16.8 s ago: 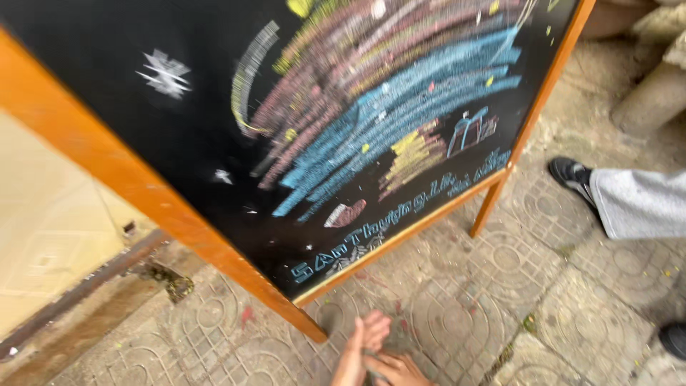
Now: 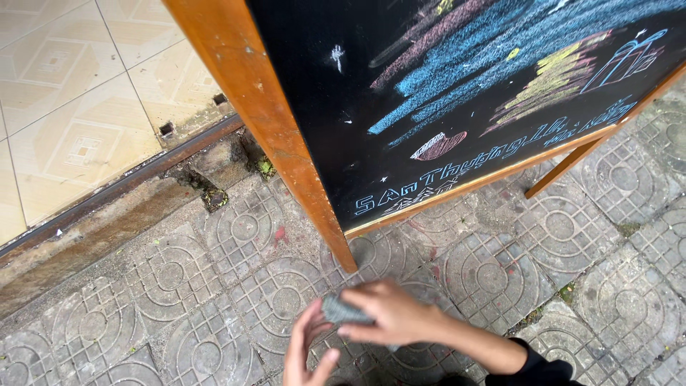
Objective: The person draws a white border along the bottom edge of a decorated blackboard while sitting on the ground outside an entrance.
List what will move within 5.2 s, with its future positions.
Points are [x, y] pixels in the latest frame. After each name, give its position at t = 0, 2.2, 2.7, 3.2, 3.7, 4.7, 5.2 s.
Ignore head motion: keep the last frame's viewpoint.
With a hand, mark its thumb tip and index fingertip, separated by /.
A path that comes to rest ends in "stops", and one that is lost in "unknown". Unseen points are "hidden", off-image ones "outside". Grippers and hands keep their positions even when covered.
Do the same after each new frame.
gray cloth: [347, 311] outside hidden hidden hidden hidden hidden
right hand: [339, 330]/[341, 314] outside unknown

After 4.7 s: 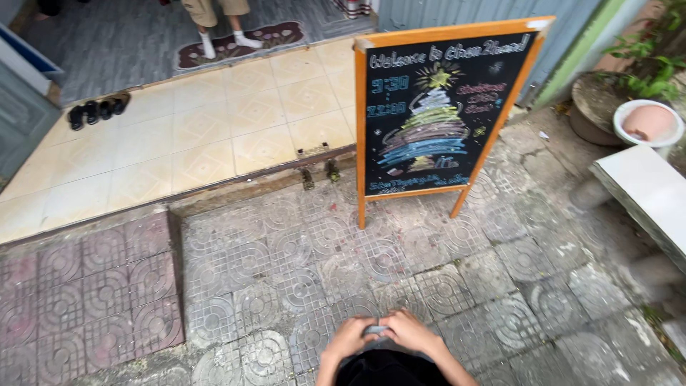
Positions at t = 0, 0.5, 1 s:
gray cloth: [375, 329] [390, 343] [385, 342]
left hand: [380, 339]/[376, 325] [393, 353]/[385, 339] [378, 352]/[376, 329]
right hand: [383, 332]/[381, 330] [393, 349]/[396, 347] [403, 348]/[403, 347]

